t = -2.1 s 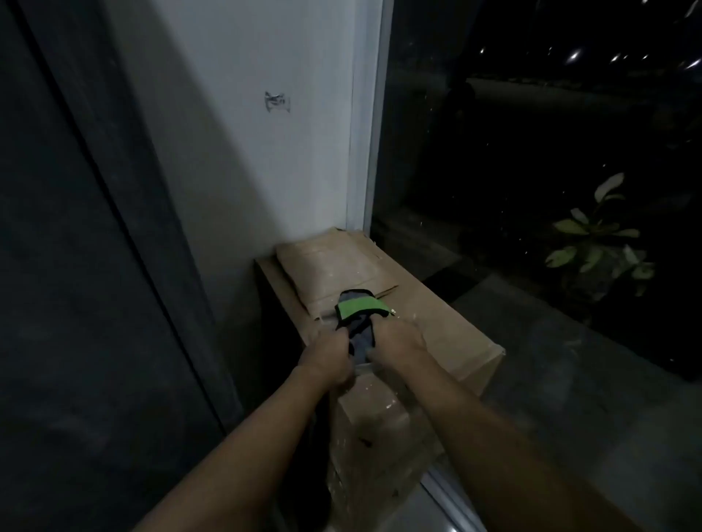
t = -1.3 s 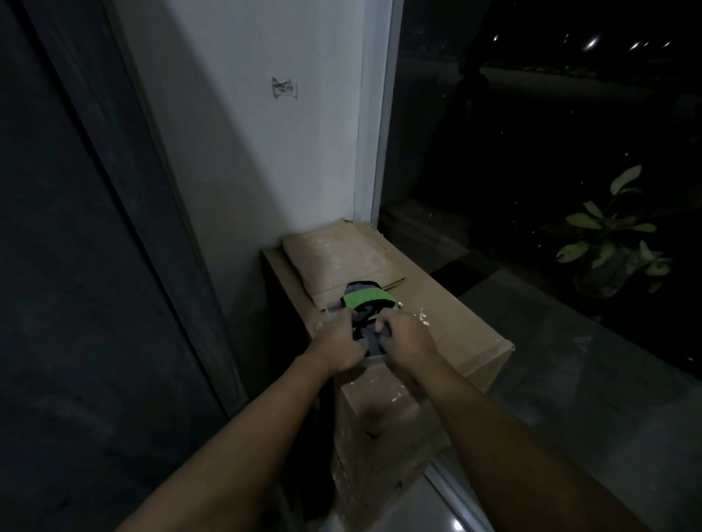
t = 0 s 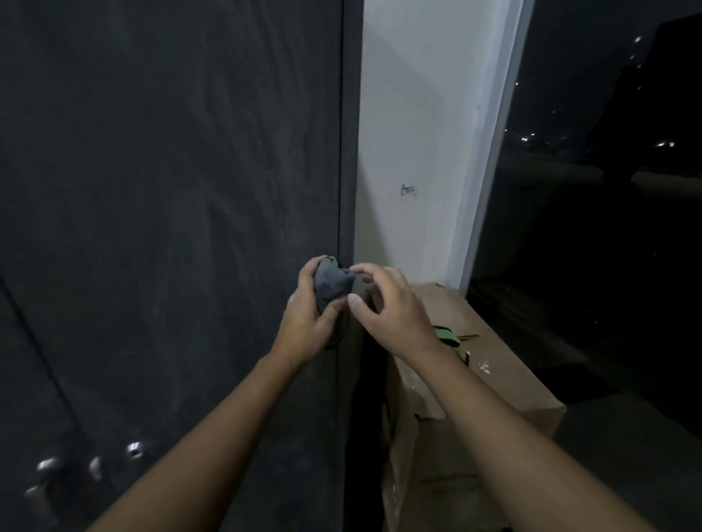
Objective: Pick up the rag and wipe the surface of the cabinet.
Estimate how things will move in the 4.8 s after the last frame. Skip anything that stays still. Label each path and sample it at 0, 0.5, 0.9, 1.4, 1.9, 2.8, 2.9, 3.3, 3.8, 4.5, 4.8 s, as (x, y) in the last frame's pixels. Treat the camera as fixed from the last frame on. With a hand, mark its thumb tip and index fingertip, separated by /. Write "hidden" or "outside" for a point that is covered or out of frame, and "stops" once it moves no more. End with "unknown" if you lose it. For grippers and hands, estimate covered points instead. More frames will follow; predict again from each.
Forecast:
gray and green rag: (332, 285) (145, 246) (80, 229) (23, 162) (16, 43) outside outside outside outside outside outside
left hand: (344, 296)/(326, 257) (168, 251)/(129, 212) (104, 238)/(57, 196) (53, 180)/outside (41, 63)/outside outside outside outside outside outside outside
right hand: (351, 298)/(352, 270) (260, 312)/(271, 288) (218, 321)/(233, 289) (160, 294)/(181, 266) (157, 218)/(168, 171) (269, 14)/outside outside (268, 13)/outside outside outside (341, 23)/outside

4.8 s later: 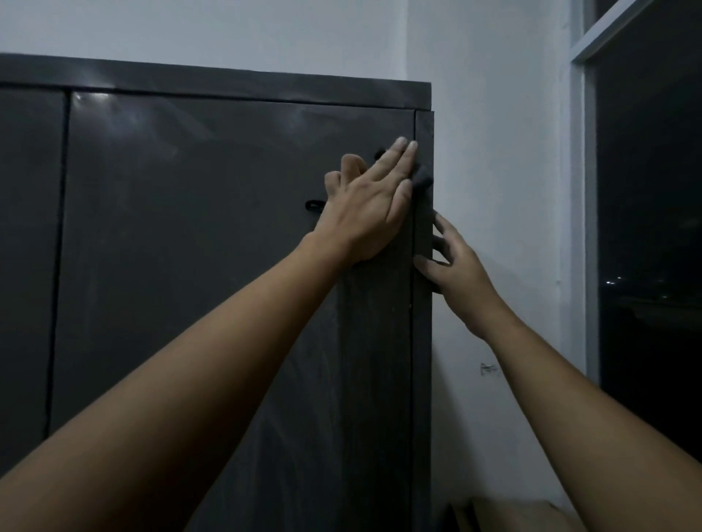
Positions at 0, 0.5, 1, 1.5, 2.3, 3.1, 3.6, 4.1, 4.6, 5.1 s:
gray and green rag: (412, 180) (436, 214) (429, 105) (423, 151) (291, 123) (351, 93) (325, 80) (165, 98) (51, 115) (116, 174)
left hand: (410, 180)/(412, 138) (423, 215)/(442, 193) (426, 92)/(428, 81) (415, 152)/(432, 130) (228, 231)/(241, 184) (194, 225)/(208, 177) (198, 229)/(208, 180) (196, 229)/(208, 181) (170, 251)/(194, 207) (136, 274)/(160, 223)
right hand: (411, 255)/(425, 211) (418, 252)/(423, 228) (419, 240)/(424, 218) (384, 206)/(423, 127) (302, 150)/(287, 101) (353, 121)/(349, 77) (318, 104)/(332, 64) (186, 121)/(163, 85) (79, 133)/(49, 116) (148, 188)/(111, 175)

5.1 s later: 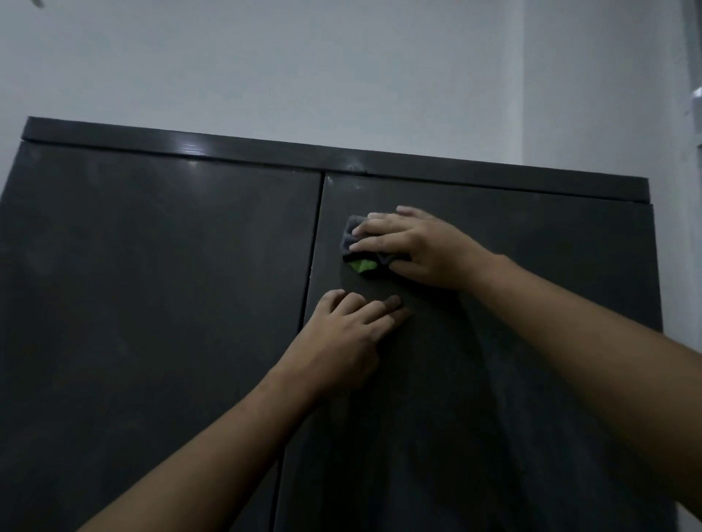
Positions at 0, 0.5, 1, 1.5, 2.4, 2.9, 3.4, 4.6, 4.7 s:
gray and green rag: (363, 246) (329, 280) (336, 277) (314, 279) (345, 236) (321, 199) (323, 222) (406, 405) (417, 401)
left hand: (383, 341)/(414, 296) (303, 280)/(311, 239) (310, 306)/(310, 251) (296, 299)/(293, 246) (285, 307)/(295, 241) (286, 305)/(293, 240) (293, 310)/(293, 240) (412, 341)/(397, 334) (423, 357)/(406, 337)
right hand: (391, 260)/(356, 246) (354, 301)/(323, 285) (360, 288)/(331, 281) (334, 299)/(306, 284) (370, 257)/(340, 235) (347, 216)/(319, 195) (349, 240)/(320, 217) (419, 384)/(403, 371) (419, 386)/(408, 381)

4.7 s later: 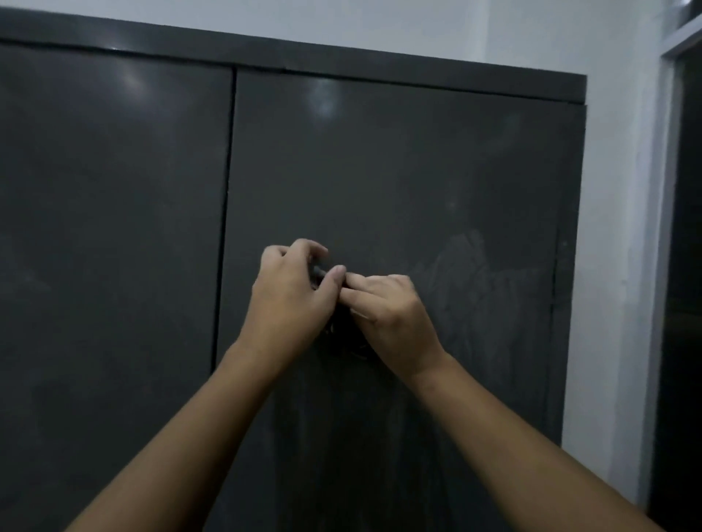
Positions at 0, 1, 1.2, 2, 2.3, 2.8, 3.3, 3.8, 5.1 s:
gray and green rag: (338, 307) (494, 299) (469, 273) (530, 284) (571, 220) (570, 349) (485, 240) (320, 205) (231, 59)
left hand: (341, 264)/(328, 248) (509, 338)/(501, 280) (478, 286)/(475, 245) (526, 306)/(546, 264) (566, 229)/(572, 187) (527, 377)/(583, 347) (472, 278)/(491, 240) (304, 226)/(310, 176) (209, 65)/(227, 24)
right hand: (341, 293)/(333, 291) (553, 217)/(533, 193) (554, 222)/(534, 195) (579, 221)/(573, 196) (594, 234)/(571, 221) (575, 229)/(574, 205) (509, 245)/(498, 204) (472, 273)/(467, 222) (280, 202)/(267, 153)

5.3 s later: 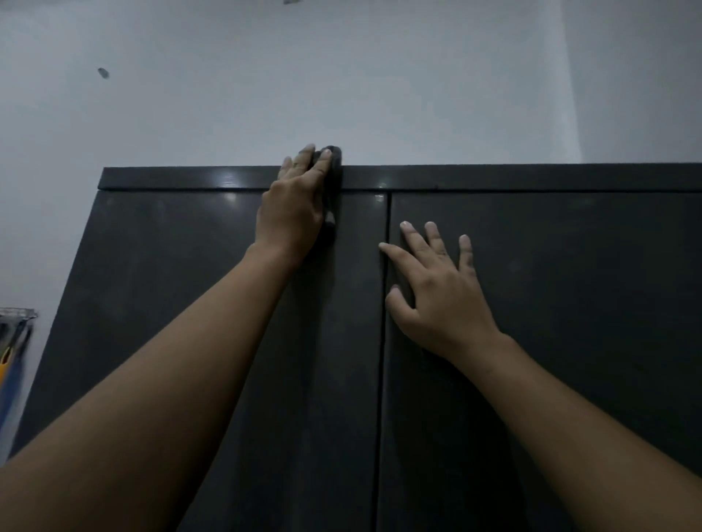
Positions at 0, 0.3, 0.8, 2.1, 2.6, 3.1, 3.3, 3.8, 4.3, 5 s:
gray and green rag: (328, 176) (321, 163) (328, 184) (119, 230) (105, 263) (112, 219) (92, 249) (145, 203) (162, 297) (163, 356)
left hand: (313, 187)/(324, 149) (318, 182)/(318, 142) (310, 204)/(341, 172) (103, 241)/(111, 203) (94, 281)/(100, 246) (97, 238)/(108, 199) (76, 263)/(83, 224) (131, 219)/(137, 183) (128, 316)/(161, 291) (148, 400)/(167, 343)
right hand: (392, 287)/(382, 240) (381, 280)/(380, 235) (379, 282)/(388, 230) (257, 272)/(269, 225) (248, 288)/(256, 241) (249, 286)/(256, 244) (250, 286)/(256, 245) (250, 284)/(254, 245) (247, 298)/(244, 256) (244, 306)/(234, 265)

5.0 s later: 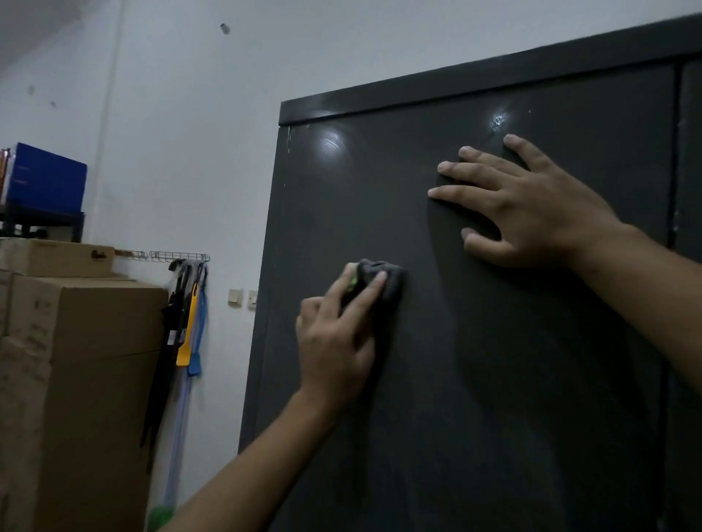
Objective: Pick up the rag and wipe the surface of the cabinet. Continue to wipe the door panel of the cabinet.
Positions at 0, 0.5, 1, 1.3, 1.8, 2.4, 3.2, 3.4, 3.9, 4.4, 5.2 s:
gray and green rag: (374, 286) (394, 167) (623, 210) (607, 144) (644, 241) (519, 69) outside outside outside outside outside
left hand: (366, 328)/(377, 274) (387, 172)/(376, 130) (599, 239)/(629, 195) (593, 180)/(608, 119) (583, 253)/(671, 230) (486, 121)/(519, 30) outside outside (693, 206)/outside outside outside
right hand: (463, 233)/(437, 189) (577, 158)/(535, 158) outside/(675, 120) outside/(688, 110) outside/(686, 111) (687, 175)/(666, 121) outside outside outside outside outside

